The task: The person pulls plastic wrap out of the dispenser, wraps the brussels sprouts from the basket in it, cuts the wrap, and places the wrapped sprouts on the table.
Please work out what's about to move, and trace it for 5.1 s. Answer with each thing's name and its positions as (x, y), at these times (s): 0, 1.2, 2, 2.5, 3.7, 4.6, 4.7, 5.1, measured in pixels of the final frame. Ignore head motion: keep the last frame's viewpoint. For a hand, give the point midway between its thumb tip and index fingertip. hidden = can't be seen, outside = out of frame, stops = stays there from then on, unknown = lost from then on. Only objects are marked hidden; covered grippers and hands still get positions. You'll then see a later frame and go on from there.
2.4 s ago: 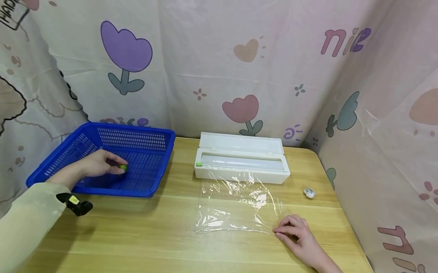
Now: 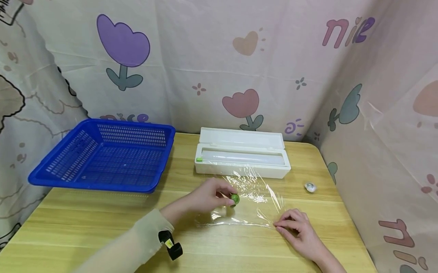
green brussels sprout: (235, 199) (239, 209) stops
left hand: (232, 201) (236, 214) (200, 230) (200, 220) (202, 204) (200, 205) (202, 203) (227, 207)
right hand: (273, 232) (273, 231) (274, 233) (277, 225) (272, 207) (275, 208) (274, 206) (243, 210)

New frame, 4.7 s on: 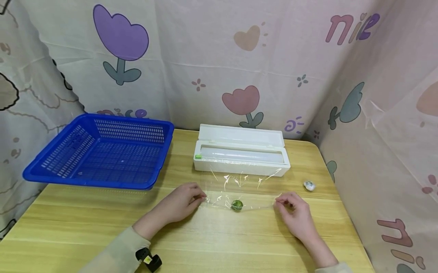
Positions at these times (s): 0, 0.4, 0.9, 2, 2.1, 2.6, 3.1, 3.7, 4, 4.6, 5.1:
green brussels sprout: (237, 206) (237, 205) (238, 204) (236, 196) (237, 196) (236, 193) (235, 188) (235, 184) stops
clear plastic wrap sheet: (240, 191) (239, 191) (240, 188) (238, 183) (238, 183) (238, 184) (237, 184) (237, 182) stops
left hand: (200, 201) (226, 205) (235, 207) (235, 199) (234, 198) (233, 193) (231, 192) (232, 185) (231, 184) stops
right hand: (273, 205) (243, 208) (235, 207) (233, 198) (232, 196) (232, 196) (232, 190) (231, 187) stops

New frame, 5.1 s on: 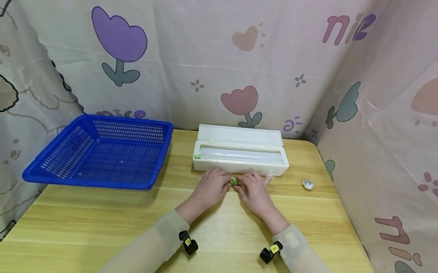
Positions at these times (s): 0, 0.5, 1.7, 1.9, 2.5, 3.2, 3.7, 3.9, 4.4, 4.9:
clear plastic wrap sheet: (235, 180) (233, 180) (228, 184) (227, 183) (225, 180) stops
left hand: (227, 184) (227, 184) (195, 153) stops
right hand: (231, 184) (231, 183) (232, 182) (233, 182) (224, 175) (208, 160) (195, 156) (191, 156) (192, 158) (196, 158)

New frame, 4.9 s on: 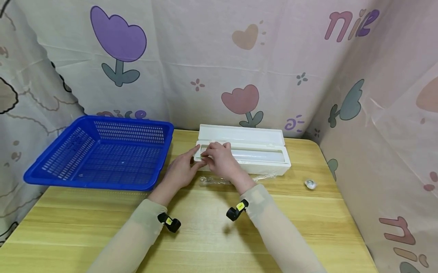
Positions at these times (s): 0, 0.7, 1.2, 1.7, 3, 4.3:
clear plastic wrap sheet: (224, 180) (224, 180) (224, 180) (224, 180) (224, 180) (251, 176)
green slide cutter of the wrap dispenser: (203, 157) (223, 158) (243, 160) (262, 160) (286, 162) (286, 162)
left hand: (197, 154) (198, 153) (198, 153) (198, 153) (198, 153) (203, 167)
right hand: (197, 159) (218, 159) (238, 161) (258, 162) (285, 164) (277, 173)

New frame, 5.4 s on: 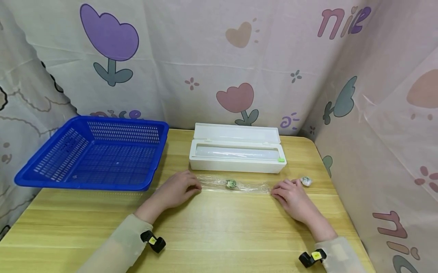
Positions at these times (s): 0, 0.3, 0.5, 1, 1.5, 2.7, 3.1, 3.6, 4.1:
left hand: (195, 193) (195, 195) (197, 193) (200, 190) (228, 186) (226, 187) (225, 183) (226, 186) (225, 187)
right hand: (270, 197) (268, 198) (267, 197) (266, 193) (231, 187) (228, 184) (225, 186) (226, 184) (224, 187)

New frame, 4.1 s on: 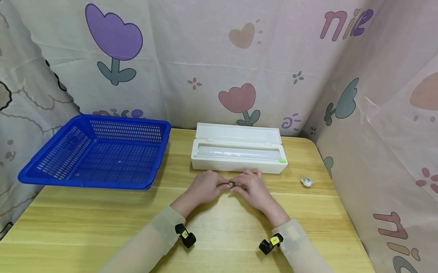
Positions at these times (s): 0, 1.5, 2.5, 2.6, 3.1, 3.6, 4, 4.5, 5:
green brussels sprout: (231, 184) (231, 185) (230, 193) stops
right hand: (225, 187) (228, 186) (225, 196) (225, 195) (225, 191) (225, 189) stops

